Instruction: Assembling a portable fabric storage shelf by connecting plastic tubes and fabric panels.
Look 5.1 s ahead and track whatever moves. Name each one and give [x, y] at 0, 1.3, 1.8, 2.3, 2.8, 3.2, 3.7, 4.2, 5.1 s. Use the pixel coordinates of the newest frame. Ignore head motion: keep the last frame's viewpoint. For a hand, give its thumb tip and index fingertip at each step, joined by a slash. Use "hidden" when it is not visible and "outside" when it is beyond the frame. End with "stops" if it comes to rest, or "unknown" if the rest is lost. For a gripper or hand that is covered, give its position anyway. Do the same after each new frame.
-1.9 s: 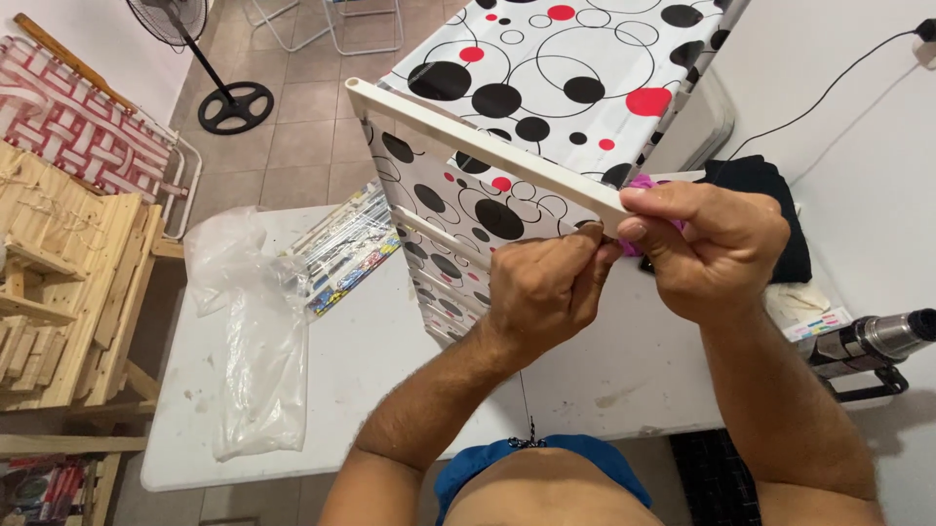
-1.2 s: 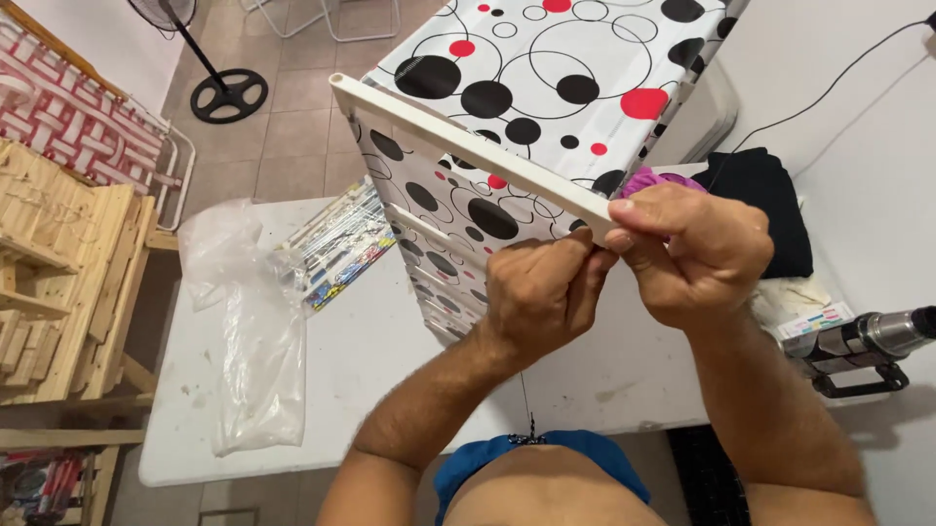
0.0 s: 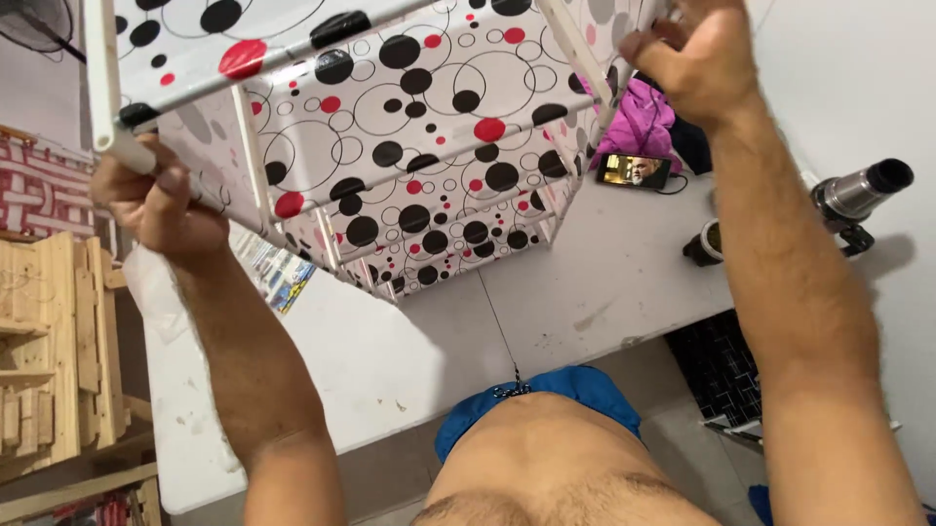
polka-dot fabric shelf: [395, 131] [498, 4] [489, 18] [517, 95] [515, 106] [505, 107] [499, 126] [499, 103] [459, 61]
left hand: [172, 167]/[174, 163] [421, 129]/[422, 133] [376, 137]/[427, 143] [375, 129]/[414, 128] [372, 119]/[410, 128] [363, 131]/[405, 141] [360, 127]/[396, 124] [400, 131]/[411, 123] [363, 101]/[402, 113]
right hand: [619, 40]/[638, 17] [483, 143]/[476, 138] [389, 48]/[370, 51] [396, 33]/[386, 46] [388, 40]/[378, 36] [381, 45]/[370, 39] [370, 37]/[367, 33] [377, 59]/[372, 40] [388, 9]/[376, 23]

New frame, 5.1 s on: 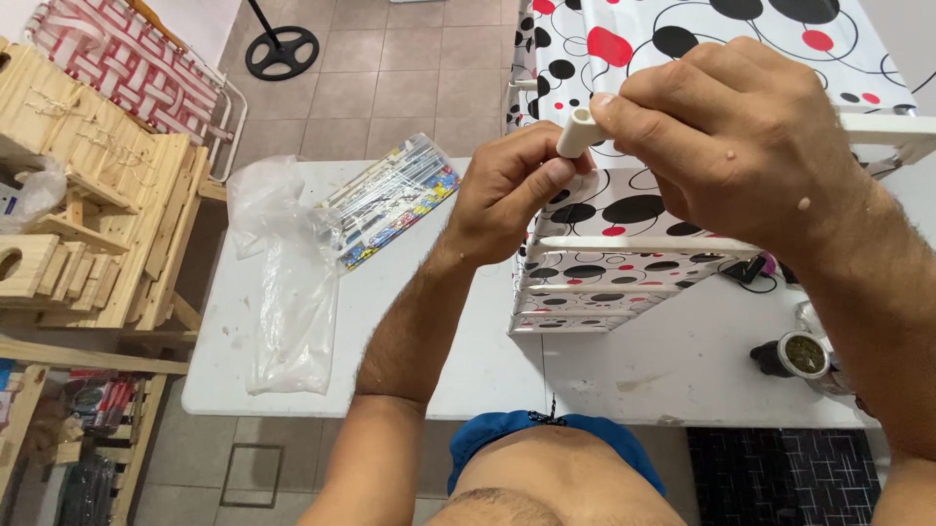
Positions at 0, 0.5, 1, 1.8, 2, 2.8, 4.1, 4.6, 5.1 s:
polka-dot fabric shelf: [658, 153] [656, 155] [700, 162] [690, 28] [683, 33] [658, 69] [752, 112] [770, 30] [696, 156]
left hand: [568, 160]/[586, 173] [564, 162]/[584, 169] [593, 147]/[605, 114] [582, 154]/[573, 169] [577, 160]/[570, 175] outside [540, 184]/[560, 183] [540, 180]/[532, 207] [504, 268]/[497, 231]
right hand: [621, 104]/[604, 109] [614, 111]/[600, 112] outside [913, 199]/[902, 196] [898, 205]/[907, 197] [918, 330]/outside [906, 242]/[915, 210] unknown

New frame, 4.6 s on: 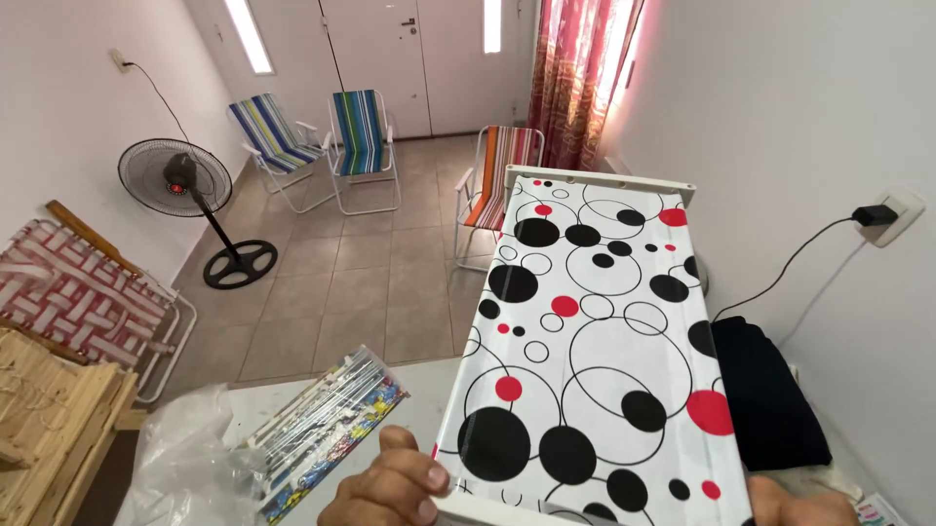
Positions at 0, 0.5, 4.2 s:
polka-dot fabric shelf: [592, 351] [594, 406] outside
left hand: [412, 512]/outside outside outside

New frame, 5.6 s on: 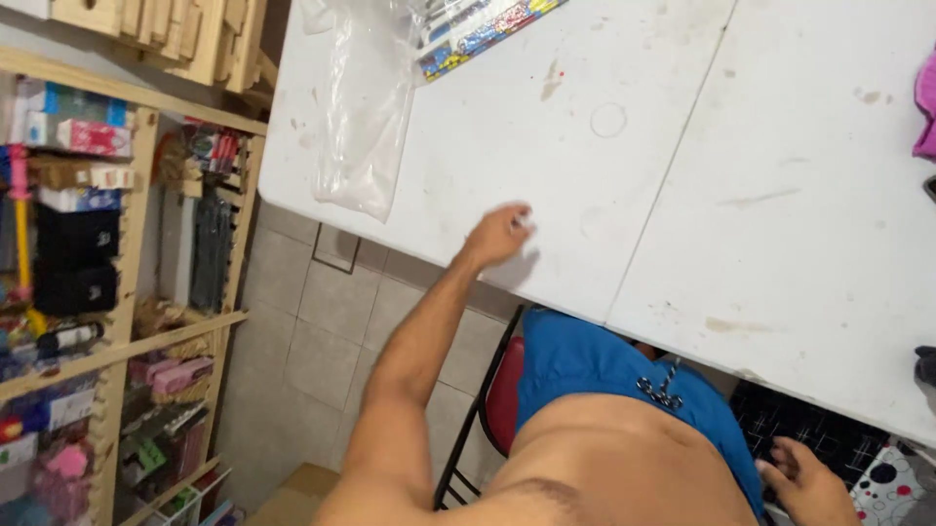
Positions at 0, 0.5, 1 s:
packaged shelf kit with tubes and colorful fabric: [475, 26] [485, 2] [520, 40]
long clear plastic bag: [363, 110] [363, 110] [405, 147]
left hand: [529, 227]/[528, 208] [469, 85]/[441, 45] [578, 179]/[576, 156]

